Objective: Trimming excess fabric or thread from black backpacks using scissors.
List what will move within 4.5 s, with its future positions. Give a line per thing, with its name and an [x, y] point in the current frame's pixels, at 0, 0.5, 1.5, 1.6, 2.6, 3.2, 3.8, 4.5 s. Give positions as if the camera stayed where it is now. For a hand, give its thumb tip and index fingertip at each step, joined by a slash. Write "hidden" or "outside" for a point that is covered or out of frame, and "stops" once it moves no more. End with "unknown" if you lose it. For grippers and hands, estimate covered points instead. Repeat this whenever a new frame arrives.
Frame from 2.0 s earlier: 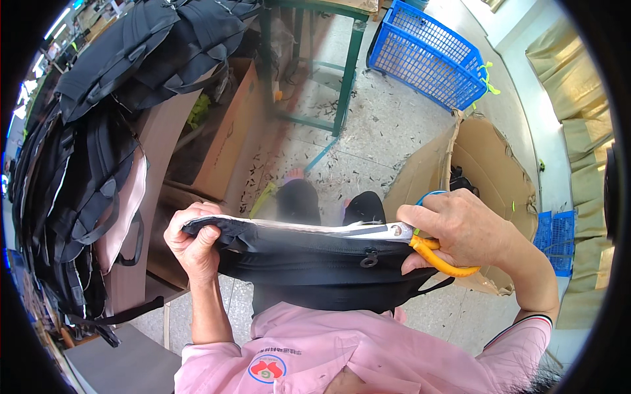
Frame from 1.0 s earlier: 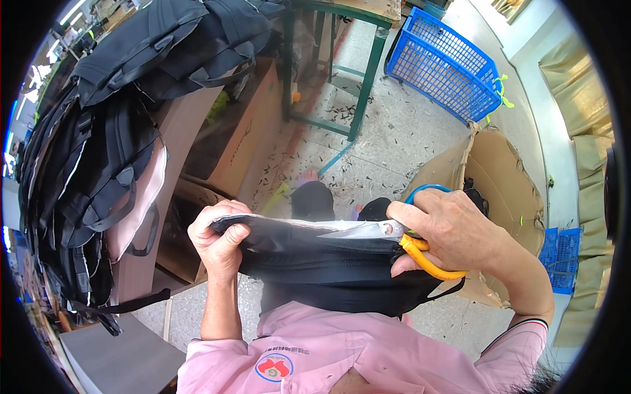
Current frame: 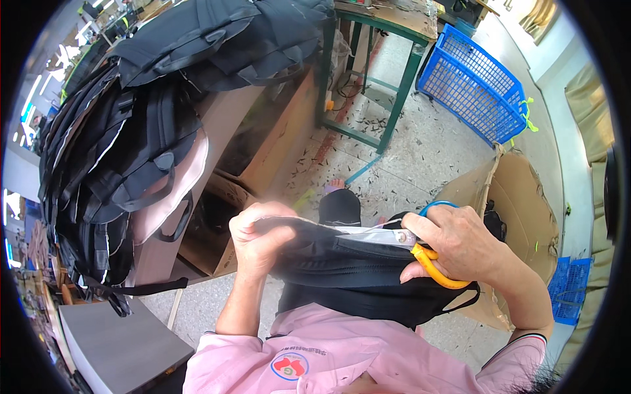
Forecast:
scissors with yellow and blue handles: [414, 241] [504, 187] [453, 226] [448, 224] [459, 266] [448, 270] [446, 272] [443, 268]
black backpack: [350, 274] [358, 236] [399, 212] [388, 206] [352, 228] [343, 238] [341, 241] [339, 236]
left hand: [294, 232]/[289, 217] [252, 191]/[243, 178] [368, 121]/[353, 37] [377, 130]/[364, 59] [253, 102]/[251, 96] [237, 109]/[234, 106] [245, 109]/[242, 109] [253, 111]/[251, 108]
right hand: [402, 278]/[414, 229] [496, 216]/[490, 170] [428, 249]/[432, 197] [427, 247]/[432, 196] [436, 285]/[456, 246] [430, 292]/[442, 259] [431, 296]/[447, 262] [427, 290]/[445, 257]

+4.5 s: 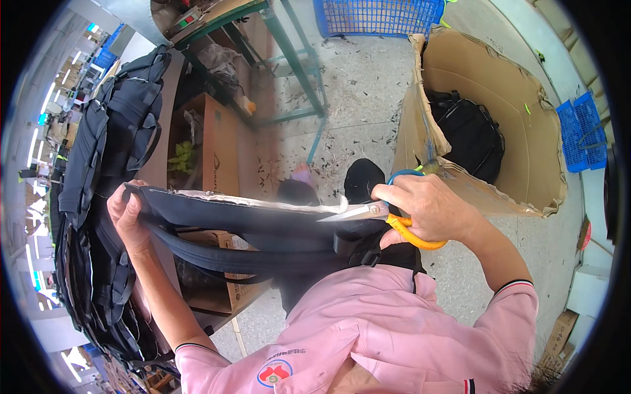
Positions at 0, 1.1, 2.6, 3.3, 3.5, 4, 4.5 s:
scissors with yellow and blue handles: [388, 214] [370, 210] [331, 206] [323, 212] [318, 210] [315, 206] [306, 201]
black backpack: [271, 236] [261, 235] [250, 238] [249, 239] [248, 237] [245, 238] [241, 240]
left hand: [135, 198]/[140, 192] [144, 203]/[147, 200] [152, 211]/[153, 201] [157, 218]/[158, 204] [158, 217]/[159, 202] [161, 212]/[165, 205] [162, 208]/[166, 205]
right hand: [383, 245]/[383, 200] [367, 244]/[365, 196] [332, 252]/[324, 189] [324, 251]/[318, 200] [319, 248]/[313, 197] [314, 244]/[310, 194] [303, 241]/[297, 184]

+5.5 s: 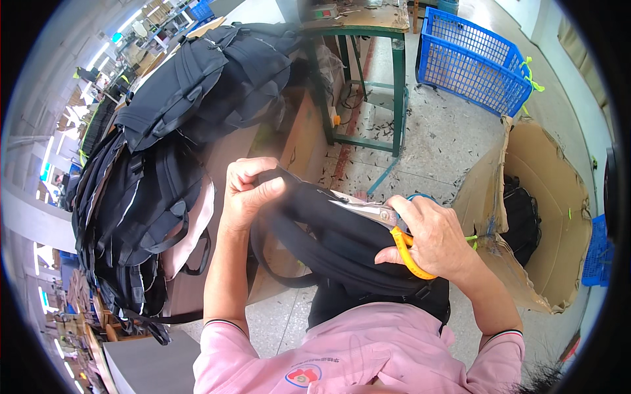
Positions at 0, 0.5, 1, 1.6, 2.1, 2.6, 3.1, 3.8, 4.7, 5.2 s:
scissors with yellow and blue handles: [394, 222] [400, 218] [414, 211] [408, 214] [417, 211] [423, 208] [426, 206] [489, 179] [535, 155] [429, 85]
black backpack: [337, 241] [344, 240] [368, 238] [370, 236] [376, 243] [379, 241] [384, 249] [409, 211] [522, 222] [522, 222]
black backpack: [170, 91] [170, 91] [170, 91] [170, 91] [170, 91] [170, 91] [170, 91] [170, 91] [166, 81] [382, 211]
left hand: [285, 187]/[279, 186] [300, 189]/[300, 184] [347, 198]/[347, 180] [347, 194]/[345, 178] [360, 199]/[361, 183] [371, 205]/[362, 143] [378, 214]/[363, 133] [380, 129]/[356, 76] [143, 141]/[128, 114] [363, 257]/[379, 244]
right hand: [379, 263]/[398, 209] [383, 258]/[397, 210] [394, 256]/[411, 197] [390, 246]/[410, 204] [397, 244]/[416, 198] [406, 243]/[421, 201] [412, 237]/[425, 195] [467, 200]/[475, 166] [520, 165]/[526, 139] [426, 109]/[421, 68]

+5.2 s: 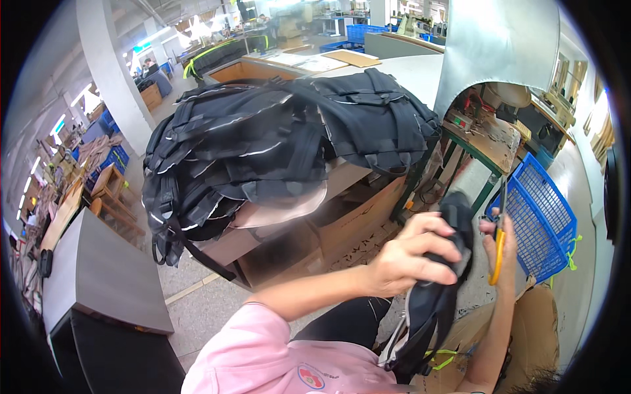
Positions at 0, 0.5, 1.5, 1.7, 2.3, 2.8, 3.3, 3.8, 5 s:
scissors with yellow and blue handles: [501, 225] [502, 298] [464, 344] [460, 361] [451, 391] [446, 388] [461, 385] [456, 371] [456, 350]
black backpack: [439, 281] [418, 284] [421, 298] [425, 307] [418, 316] [413, 315] [419, 317] [420, 319] [417, 310]
left hand: [436, 291]/[449, 287] [396, 231]/[408, 219] [437, 226]/[440, 222] [436, 234]/[438, 228] [436, 236]/[434, 229] [431, 235]/[431, 230] [436, 241]/[435, 235] [439, 248]/[438, 241] [430, 250]/[429, 243]
right hand: [490, 238]/[503, 211] [482, 313]/[491, 286] [447, 348]/[459, 334] [443, 366]/[456, 352] outside/[454, 382] outside/[449, 378] outside/[461, 375] [435, 383]/[458, 366] [434, 363]/[460, 345]

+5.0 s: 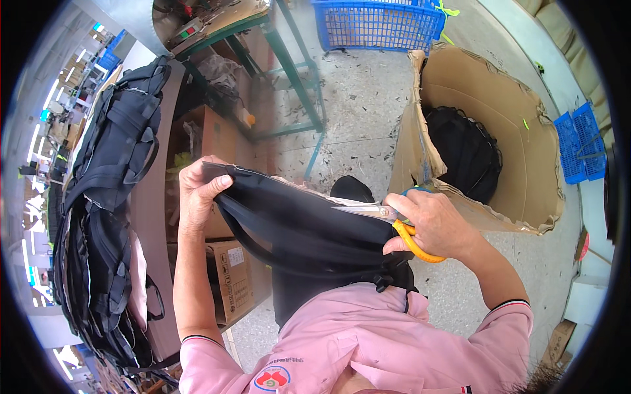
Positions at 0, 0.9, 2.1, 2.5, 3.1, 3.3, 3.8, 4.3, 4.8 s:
scissors with yellow and blue handles: [394, 217] [376, 208] [351, 204] [351, 205] [347, 203] [358, 188] [347, 178] [357, 180] [362, 171]
black backpack: [306, 227] [301, 231] [294, 234] [295, 234] [297, 233] [302, 228] [311, 232] [315, 232] [323, 232]
left hand: [234, 180]/[229, 172] [241, 186]/[234, 181] [243, 190]/[234, 186] [245, 193]/[238, 186] [253, 193]/[248, 185] [257, 191]/[255, 178] [286, 192]/[288, 177] [296, 192]/[296, 177] [313, 195]/[296, 146]
right hand: [385, 254]/[393, 207] [369, 249]/[374, 197] [343, 239]/[349, 194] [344, 240]/[353, 203] [340, 236]/[345, 197] [345, 234]/[349, 183] [344, 230]/[340, 160] [349, 219]/[353, 171] [357, 211]/[357, 160]

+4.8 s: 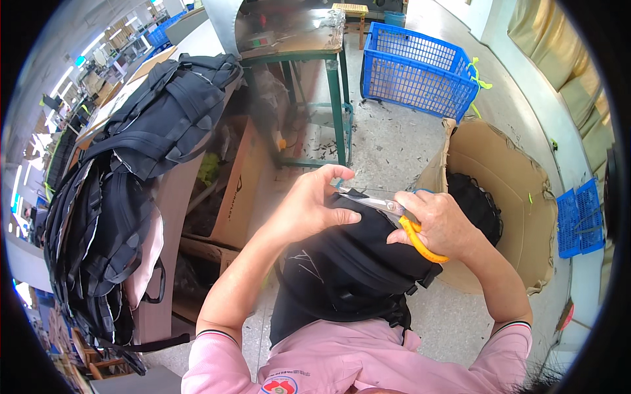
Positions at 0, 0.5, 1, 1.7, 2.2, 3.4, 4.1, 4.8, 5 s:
scissors with yellow and blue handles: [400, 212] [403, 207] [418, 172] [443, 270] [447, 252] [442, 244] [414, 225] [437, 222] [438, 226]
black backpack: [357, 256] [362, 257] [359, 223] [344, 225] [357, 259] [357, 266] [354, 260] [343, 254] [344, 257]
left hand: [358, 222]/[349, 178] [361, 221]/[345, 159] [287, 181]/[276, 160] [299, 202]/[305, 184] [344, 240]/[361, 223] [346, 247]/[364, 230] [353, 243]/[356, 217] [258, 207]/[256, 194] [259, 206]/[257, 193]
right hand: [389, 244]/[398, 202] [395, 237]/[404, 200] [394, 202]/[392, 167] [415, 282]/[432, 249] [428, 284]/[443, 238] [431, 272]/[445, 236] [404, 250]/[408, 213] [424, 266]/[427, 210] [432, 272]/[432, 214]

